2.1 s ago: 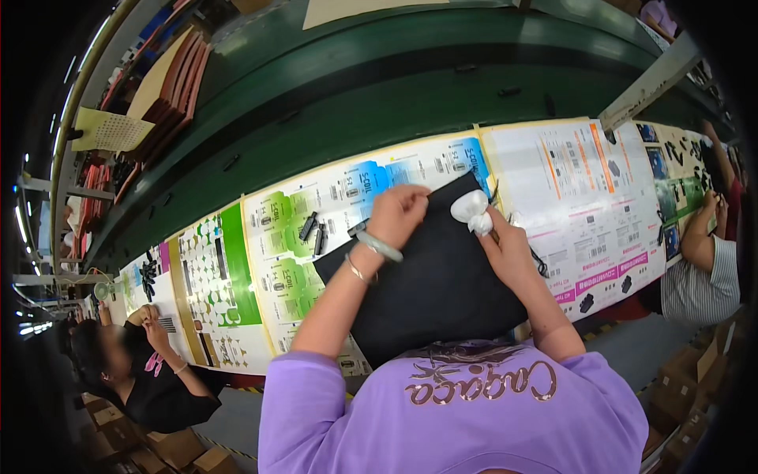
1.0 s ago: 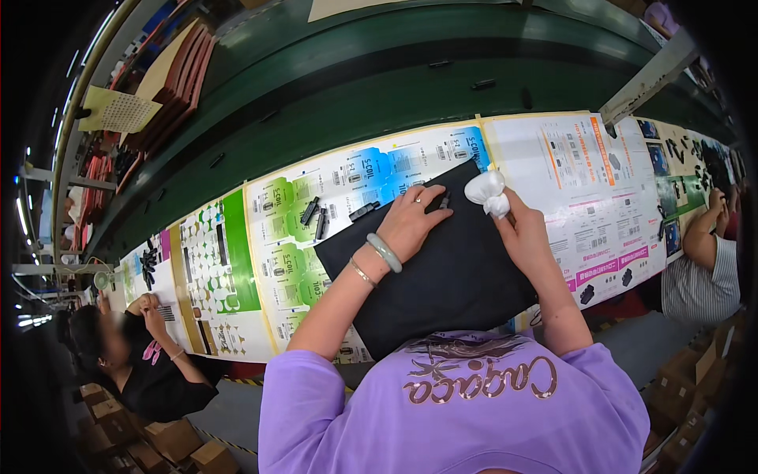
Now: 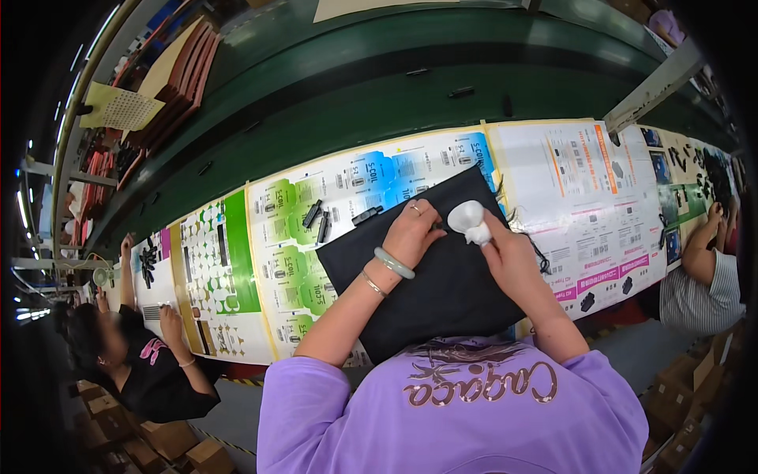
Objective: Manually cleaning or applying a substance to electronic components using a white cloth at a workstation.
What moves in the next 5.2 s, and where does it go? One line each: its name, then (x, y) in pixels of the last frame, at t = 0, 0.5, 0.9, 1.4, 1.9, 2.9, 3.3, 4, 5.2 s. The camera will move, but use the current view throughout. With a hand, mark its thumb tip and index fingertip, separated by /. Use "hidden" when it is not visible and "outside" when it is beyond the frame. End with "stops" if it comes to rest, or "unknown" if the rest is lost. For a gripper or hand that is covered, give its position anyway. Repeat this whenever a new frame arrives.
small black component: (439, 228) (289, 183) (202, 163) stops
small black component: (417, 72) (417, 72) (403, 87) (370, 148) (342, 208) stops
small black component: (461, 92) (461, 92) (461, 92) (420, 98) (364, 191) (364, 191) (364, 191) (364, 191) (387, 182)
small black component: (507, 105) (507, 105) (507, 105) (507, 105) (507, 105) (455, 218) (443, 219) (460, 222) (305, 117)
left hand: (439, 237)/(434, 227) (358, 105)/(352, 97) (394, 103)/(406, 89) (408, 111)/(417, 97) (415, 129)/(415, 113) (446, 228)/(450, 191) (445, 232)/(445, 189) (444, 231)/(447, 220) (388, 195)/(396, 183)
right hand: (482, 248)/(480, 213) (477, 243)/(478, 213) (475, 245)/(475, 214) (473, 240)/(473, 213) (471, 240)/(471, 217) (488, 235)/(494, 207) (483, 233)/(478, 198) (490, 240)/(494, 210) (483, 227)/(486, 203)

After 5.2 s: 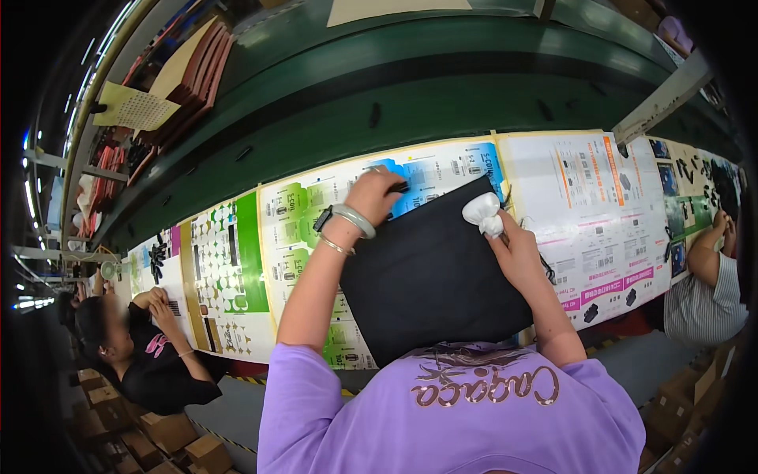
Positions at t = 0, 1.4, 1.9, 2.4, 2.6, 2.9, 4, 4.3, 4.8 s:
white cloth pouch: (483, 213) (502, 205) (499, 220) (492, 213) (483, 221) (480, 222) (475, 215) (477, 212) (484, 221)
small black component: (398, 187) (456, 238) (464, 233) (453, 164) (394, 112) (300, 140) stops
small black component: (545, 110) (545, 110) (545, 110) (545, 110) (545, 110) (476, 112) (450, 225) (455, 223) (452, 230)
left hand: (399, 199)/(407, 187) (441, 238)/(465, 224) (461, 237)/(459, 227) (427, 174)/(427, 164) (384, 122)/(385, 110) (460, 117)/(471, 111) (446, 232)/(443, 226) (447, 234)/(452, 225) (452, 237)/(452, 223)
right hand: (492, 234)/(495, 210) (506, 232)/(510, 201) (503, 247)/(508, 215) (500, 238)/(502, 210) (494, 242)/(496, 215) (491, 243)/(494, 217) (490, 236)/(489, 204) (492, 231)/(492, 202) (495, 245)/(498, 215)

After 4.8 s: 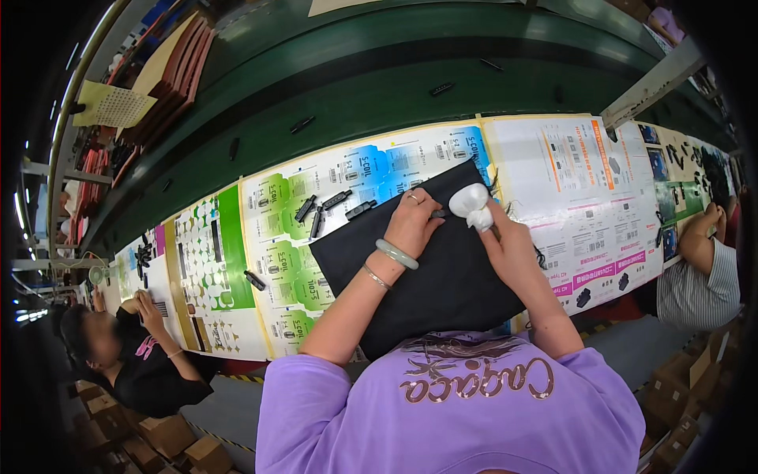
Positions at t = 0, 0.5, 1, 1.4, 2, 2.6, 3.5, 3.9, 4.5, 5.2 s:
white cloth pouch: (471, 205) (461, 211) (463, 206) (482, 198) (463, 197) (490, 201) (472, 207) (468, 212) (477, 198) (455, 203)
small black component: (438, 214) (435, 205) (257, 106) stops
small black component: (441, 89) (441, 89) (413, 86) (443, 192) (436, 204) (455, 221) (440, 180) (233, 132) stops
small black component: (491, 64) (491, 64) (491, 64) (491, 64) (491, 64) (491, 64) (491, 64) (382, 66) (447, 194) (436, 206)
left hand: (439, 223)/(438, 208) (435, 214)/(435, 202) (410, 101)/(407, 87) (437, 204)/(435, 195) (440, 218)/(437, 178) (435, 227)/(449, 210) (436, 195)/(434, 185) (373, 88)/(382, 74) (436, 214)/(435, 204) (434, 221)/(434, 187)
right hand: (483, 229)/(485, 199) (479, 229)/(477, 200) (477, 227)/(477, 199) (490, 218)/(494, 194) (480, 219)/(477, 187) (498, 221)/(501, 196) (484, 228)/(485, 199) (480, 233)/(481, 204) (486, 220)/(489, 196) (474, 227)/(471, 194)

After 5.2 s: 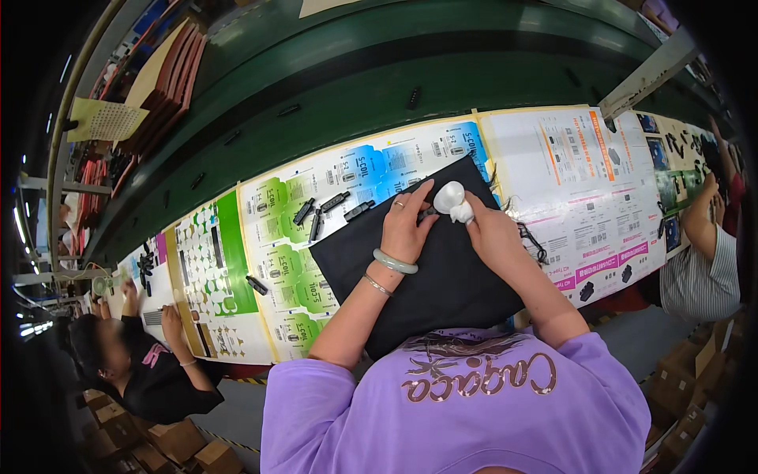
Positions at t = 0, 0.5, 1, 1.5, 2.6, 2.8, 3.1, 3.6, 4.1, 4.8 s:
white cloth pouch: (452, 201) (481, 190) (460, 206) (467, 202) (460, 197) (463, 195) (485, 187) (468, 210) (464, 210) (458, 208)
small black component: (429, 212) (443, 203) (436, 212) (347, 113) (269, 115) stops
small black component: (415, 97) (415, 97) (415, 97) (415, 97) (431, 207) (427, 211) (438, 198) (442, 214) (395, 115) (315, 99)
small black component: (572, 77) (572, 77) (572, 77) (572, 77) (572, 77) (572, 77) (572, 77) (572, 77) (572, 77) (459, 68)
left hand: (433, 221)/(431, 187) (424, 217)/(447, 203) (431, 220)/(433, 205) (360, 132)/(355, 121) (437, 216)/(434, 179) (437, 216)/(433, 178) (433, 216)/(453, 198) (438, 222)/(440, 210) (379, 135)/(378, 124) (444, 103)/(436, 93)
right hand: (472, 225)/(468, 192) (489, 215)/(490, 184) (477, 227)/(475, 194) (480, 222)/(481, 195) (478, 220)/(476, 187) (476, 218)/(474, 185) (492, 211)/(494, 182) (483, 233)/(483, 200) (479, 231)/(478, 201) (476, 228)/(477, 201)

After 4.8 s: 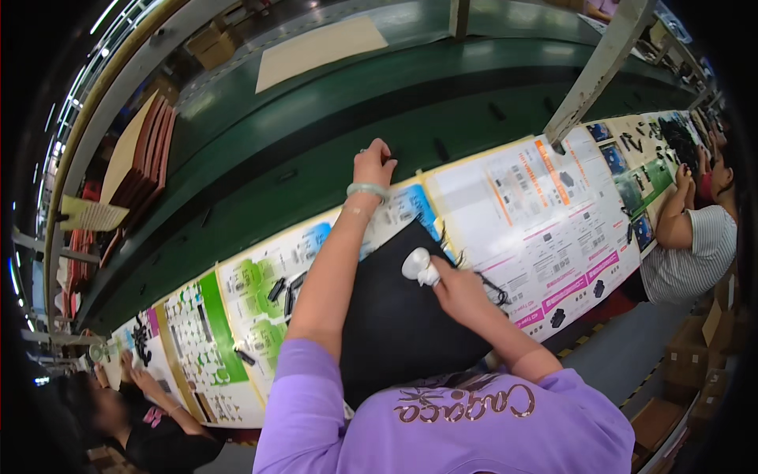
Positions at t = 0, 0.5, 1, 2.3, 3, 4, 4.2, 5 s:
white cloth pouch: (419, 267) (424, 264) (410, 264) (419, 270) (432, 256) (445, 256) (445, 255) (435, 260)
small black component: (386, 154) (372, 301) (369, 301) (304, 185) (201, 261) stops
small black component: (441, 149) (441, 149) (441, 149) (441, 149) (380, 283) (385, 295) (387, 307) (389, 303)
left hand: (398, 166)/(390, 157) (397, 280)/(391, 258) (399, 279)/(386, 251) (316, 188)/(309, 182) (395, 271)/(392, 253) (397, 280)/(410, 269) (399, 279)/(411, 266) (405, 285)/(405, 273)
right hand: (438, 283)/(436, 258) (440, 281)/(436, 253) (432, 278)/(424, 249) (435, 286)/(433, 260) (445, 277)/(444, 246) (454, 275)/(454, 250) (456, 274)/(455, 253) (446, 280)/(446, 254)

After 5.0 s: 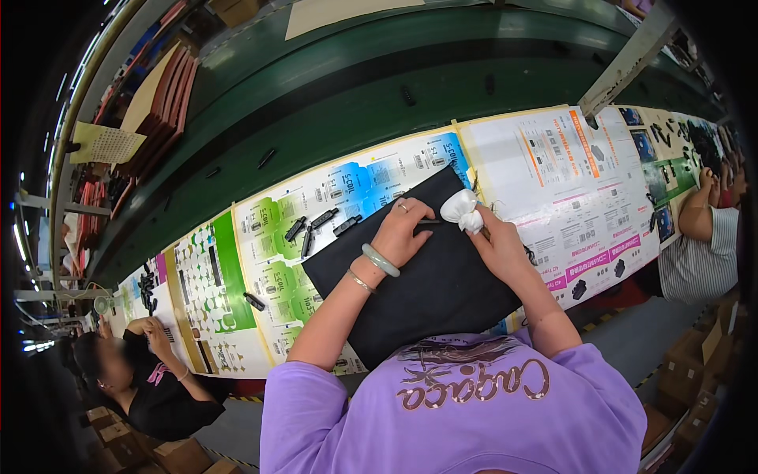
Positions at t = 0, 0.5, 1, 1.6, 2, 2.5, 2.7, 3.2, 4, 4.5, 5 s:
white cloth pouch: (462, 210) (454, 216) (454, 218) (459, 209) (460, 207) (446, 218) (444, 216) (461, 217) (458, 212) (458, 213) (439, 207)
small black component: (430, 222) (429, 228) (414, 218) (263, 135) stops
small black component: (407, 95) (407, 95) (407, 95) (387, 122) (409, 217) (408, 229) (412, 227) (425, 227) (317, 150) (276, 124) (276, 124)
small black component: (489, 84) (489, 84) (489, 84) (489, 84) (489, 84) (489, 84) (489, 84) (489, 84) (489, 84) (373, 111) (397, 223)
left hand: (428, 233)/(430, 220) (423, 238)/(423, 235) (420, 230)/(418, 227) (385, 133)/(380, 125) (424, 222)/(424, 205) (428, 232)/(423, 197) (428, 233)/(424, 201) (427, 235)/(428, 223) (334, 146)/(329, 141) (389, 133)/(387, 124) (417, 227)/(409, 204)
right hand: (472, 231)/(473, 205) (469, 239)/(467, 207) (470, 236)/(467, 207) (466, 231)/(466, 205) (471, 228)/(471, 203) (464, 238)/(458, 205) (464, 236)/(461, 206) (475, 237)/(474, 208) (473, 232)/(472, 206) (473, 231)/(473, 203) (454, 227)/(446, 195)

